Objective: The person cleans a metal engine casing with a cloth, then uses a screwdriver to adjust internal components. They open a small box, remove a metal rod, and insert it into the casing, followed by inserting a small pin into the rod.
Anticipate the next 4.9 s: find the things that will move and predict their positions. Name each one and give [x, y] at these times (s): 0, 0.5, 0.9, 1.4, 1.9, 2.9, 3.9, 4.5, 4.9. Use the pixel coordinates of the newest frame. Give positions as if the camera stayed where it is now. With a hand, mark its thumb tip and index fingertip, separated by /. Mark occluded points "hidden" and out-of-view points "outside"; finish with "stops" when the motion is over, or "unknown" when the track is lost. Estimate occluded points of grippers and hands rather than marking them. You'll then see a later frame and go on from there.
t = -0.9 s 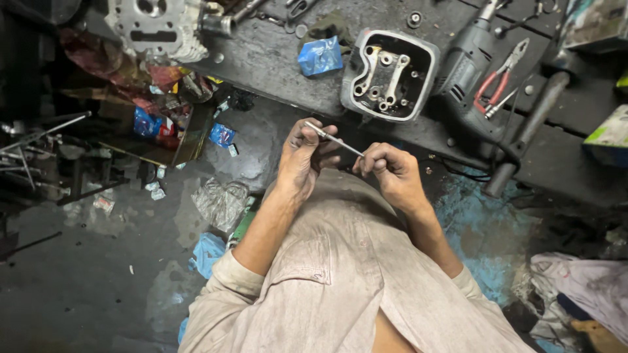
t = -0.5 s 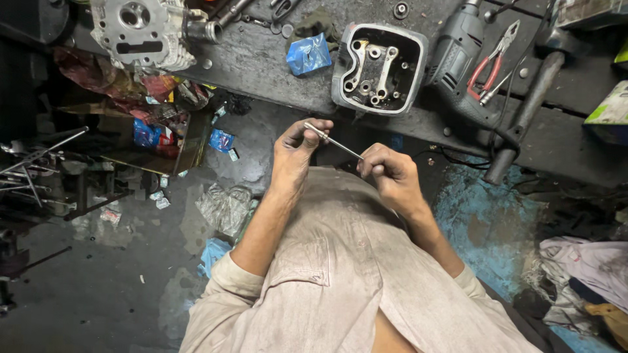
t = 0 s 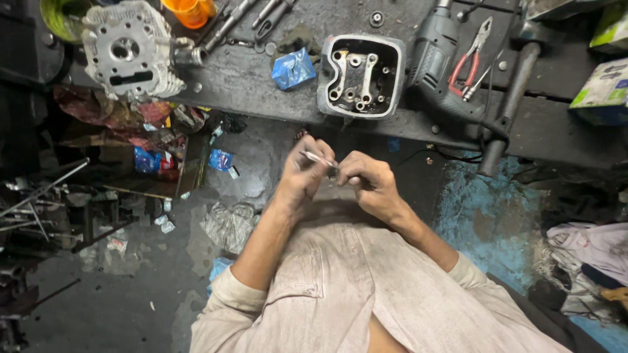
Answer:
thin metal rod: [321, 161] [327, 160] [342, 139] [325, 129] [336, 126] [358, 118] [361, 137] [374, 148] [354, 161]
left hand: [324, 157]/[320, 155] [334, 167]/[330, 155] [344, 144]/[346, 129] [324, 127]/[334, 132] [406, 183]/[412, 161] [331, 122]/[333, 112] [324, 146]/[344, 130] [354, 154]/[358, 142] [341, 167]/[365, 148]
right hand: [345, 172]/[342, 179] [345, 173]/[340, 180] [354, 160]/[350, 161] [349, 155]/[344, 159] [359, 164]/[394, 138] [398, 130]/[388, 139] [398, 131]/[390, 147] [425, 137]/[406, 140] [389, 183]/[374, 179]

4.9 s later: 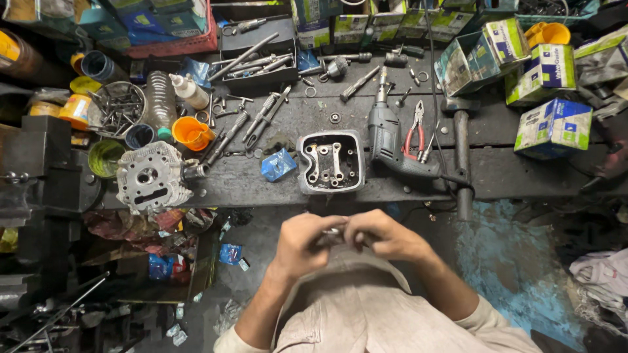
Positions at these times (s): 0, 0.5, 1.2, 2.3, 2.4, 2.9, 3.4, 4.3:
thin metal rod: [334, 231] [309, 214] [320, 213] [321, 206] [322, 206] [323, 214] [306, 208] [316, 189]
left hand: [323, 239]/[338, 219] [295, 217]/[297, 207] [313, 207]/[328, 208] [293, 253]/[292, 250] [306, 209]/[307, 214] [310, 218]/[310, 210] [291, 210]/[290, 203] [304, 194]/[302, 181]
right hand: [369, 245]/[354, 244] [346, 240]/[335, 240] [345, 237]/[342, 240] [337, 228]/[329, 221] [344, 219]/[334, 215] [350, 211]/[347, 221] [329, 206]/[329, 218] [346, 184]/[345, 196]

